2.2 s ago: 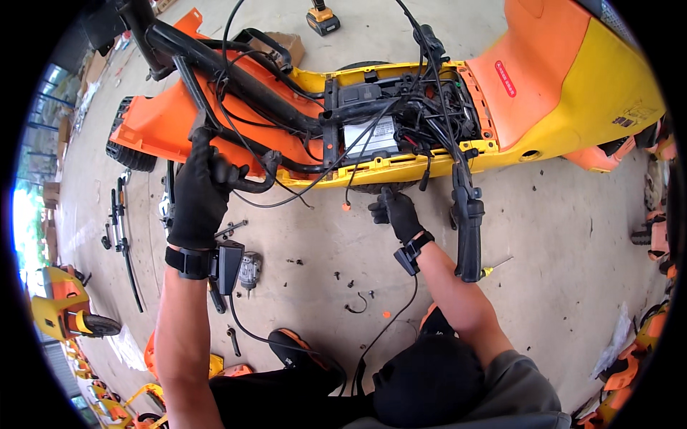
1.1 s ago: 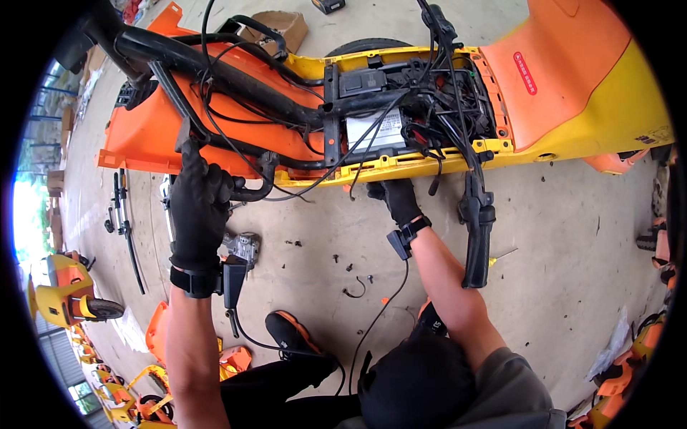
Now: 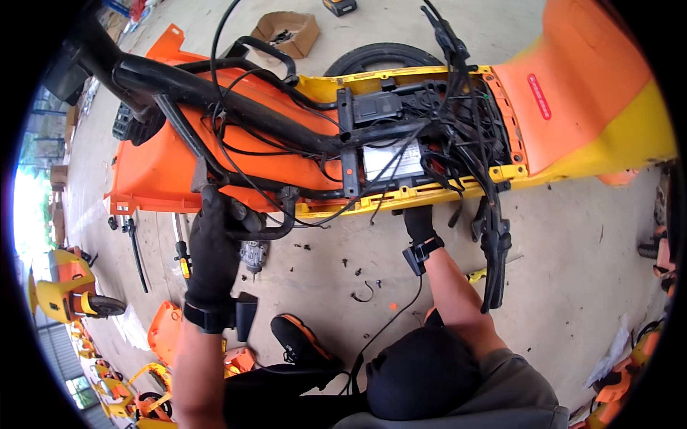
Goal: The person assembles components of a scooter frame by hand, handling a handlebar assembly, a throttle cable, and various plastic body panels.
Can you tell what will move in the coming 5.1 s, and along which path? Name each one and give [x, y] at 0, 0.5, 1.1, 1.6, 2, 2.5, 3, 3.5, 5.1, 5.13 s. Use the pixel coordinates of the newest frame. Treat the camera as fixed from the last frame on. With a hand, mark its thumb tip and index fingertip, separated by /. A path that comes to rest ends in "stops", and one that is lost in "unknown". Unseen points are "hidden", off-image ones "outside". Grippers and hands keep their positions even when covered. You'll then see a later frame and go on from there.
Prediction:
orange and yellow scooter body: [410, 139] [418, 135] [422, 145] [411, 163] stops
yellow-handled screwdriver: [479, 275] [479, 275] [479, 275] [479, 275] [424, 296] [372, 316] [354, 252] [354, 275] stops
left hand: [210, 199]/[234, 216] [227, 214]/[246, 209] [232, 217]/[250, 212] [302, 296]/[297, 285] [292, 296]/[286, 287] [304, 291]/[296, 284] [285, 285]/[277, 284] [283, 269]/[268, 265] [285, 279]/[279, 271] [285, 279]/[279, 272]
right hand: [400, 190]/[399, 187] [411, 191]/[403, 195] [407, 214]/[404, 220] [482, 280]/[482, 262] [440, 294]/[435, 281] [387, 320]/[383, 311] [361, 260]/[358, 250] [352, 266]/[360, 253] [275, 257]/[269, 243] [273, 247]/[267, 234]

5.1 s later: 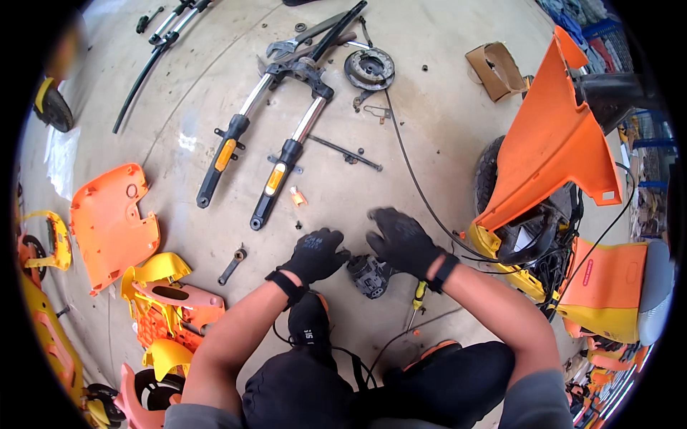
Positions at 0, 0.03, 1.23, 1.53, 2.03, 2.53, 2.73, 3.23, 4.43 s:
long black axle bolt: [346, 152] [346, 152] [438, 84] [420, 96] stops
left hand: [347, 254]/[340, 240] [346, 254]/[339, 241] [352, 208]/[348, 200] [353, 217]/[348, 204] [355, 223]/[350, 208] [358, 222]/[352, 209] [360, 222]/[356, 209] [359, 221]/[355, 208] [342, 181]/[358, 179]
right hand: [374, 229]/[376, 210] [371, 215]/[373, 197] [425, 123]/[435, 118] [430, 113]/[438, 115] [429, 80]/[431, 73] [329, 25]/[333, 21] [314, 40]/[318, 37] [315, 32]/[321, 25] [354, 185]/[356, 181]

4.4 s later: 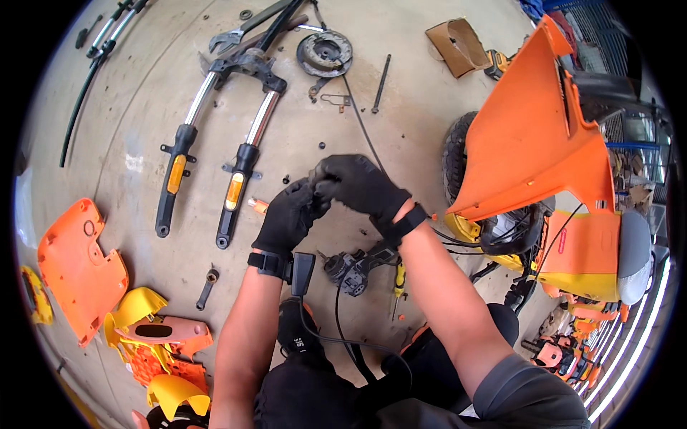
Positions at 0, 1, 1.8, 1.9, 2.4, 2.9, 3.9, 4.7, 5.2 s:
long black axle bolt: [381, 84] [380, 67] [319, 209] [320, 211] [324, 200] [339, 229] [345, 219] [358, 217] [359, 219]
left hand: [303, 183]/[319, 177] [291, 197]/[302, 191] [269, 170]/[278, 155] [275, 174]/[282, 158] [312, 195]/[317, 174] [290, 188]/[302, 172] [295, 192]/[305, 183] [311, 201]/[316, 194] [311, 201]/[318, 195]
right hand: [318, 187]/[318, 182] [365, 97]/[359, 102] [355, 249]/[351, 249] [358, 250]/[353, 251] [359, 241]/[352, 239] [375, 261]/[371, 260] [386, 246]/[382, 239] [401, 230]/[393, 231] [401, 230]/[393, 231]

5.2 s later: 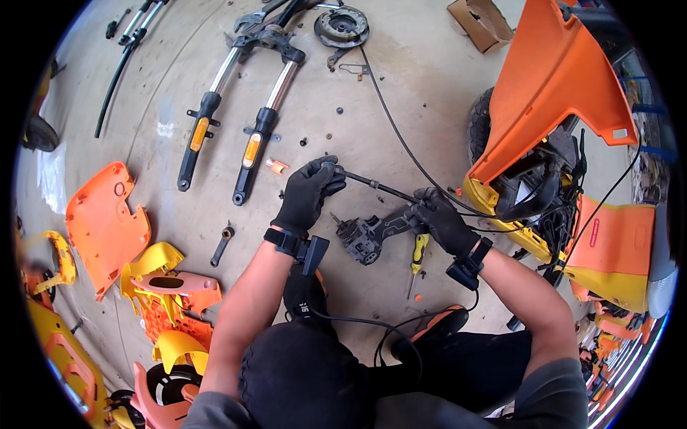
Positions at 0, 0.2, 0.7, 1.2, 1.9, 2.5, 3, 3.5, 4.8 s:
long black axle bolt: [376, 184] [371, 186] [371, 180] [369, 180] [369, 179] [412, 104] stops
bent wire cable guide: [354, 70] [354, 70] [354, 70] [354, 70] [354, 70] [354, 70] [354, 70] [351, 68] [429, 128]
small black spacer ring: [339, 110] [339, 110] [339, 110] [339, 110] [339, 110] [339, 110] [383, 113] hidden hidden
left hand: [326, 162]/[335, 158] [325, 158]/[334, 155] [330, 146]/[339, 143] [337, 138]/[345, 136] [355, 141]/[358, 135] [337, 118]/[328, 105] [380, 120]/[378, 118] [338, 79]/[341, 74] [409, 124]/[406, 121]
right hand: [419, 199]/[412, 201] [413, 209]/[406, 218] [404, 215]/[398, 216] [391, 219]/[384, 217] [377, 228]/[369, 221] [412, 202]/[409, 188] [417, 197]/[425, 189] [411, 197]/[417, 191] [409, 195]/[418, 182]

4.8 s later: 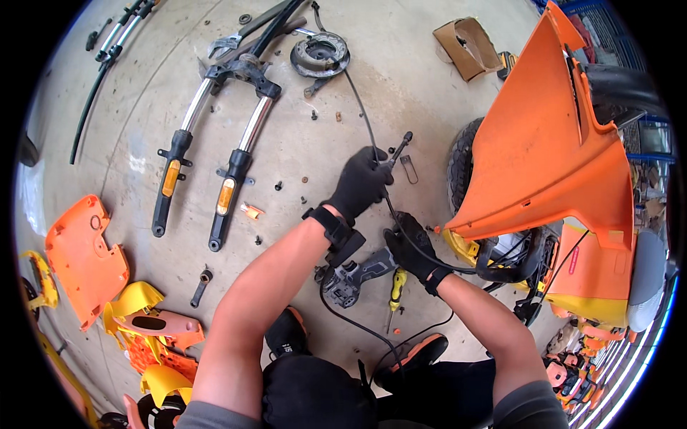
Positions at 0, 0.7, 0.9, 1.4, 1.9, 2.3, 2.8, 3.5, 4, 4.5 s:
black brake cable: [379, 166] [411, 178] [385, 181] [413, 182] [398, 194] [374, 212] [375, 257] [519, 15] [540, 61] [537, 48]
left hand: [388, 167]/[386, 162] [419, 189]/[418, 176] [394, 190]/[392, 181] [406, 206]/[410, 183] [399, 224]/[393, 212] [372, 189]/[375, 181] [130, 317]/[105, 119] unknown
right hand: [387, 235]/[396, 220] [361, 287]/[364, 266] [361, 297]/[362, 277] [362, 299]/[358, 284] [379, 305]/[376, 286] [391, 297]/[390, 275] [465, 335]/[481, 313] [578, 196]/[576, 188] [559, 202]/[560, 189] [472, 337]/[478, 319]

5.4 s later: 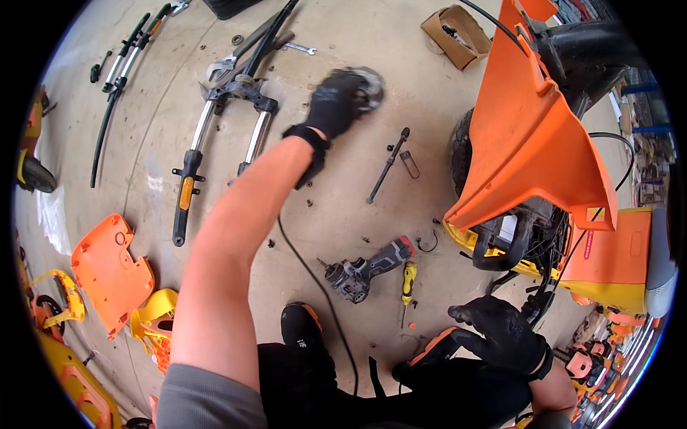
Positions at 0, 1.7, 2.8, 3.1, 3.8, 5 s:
yellow-handled screwdriver: [408, 289] [408, 289] [408, 289] [408, 289] [408, 289] [366, 328]
round drum brake plate: [360, 90] [431, 105] [424, 121] stops
left hand: [363, 102]/[365, 90] [433, 114]/[434, 110] [272, 152]/[258, 138] [247, 183]/[235, 182] [239, 244]/[222, 231] [317, 371]/[316, 370]
right hand: [458, 338]/[458, 314] [474, 318]/[472, 296] [444, 324]/[441, 304] [440, 334]/[435, 314] [413, 283]/[419, 268] [373, 327]/[386, 333]

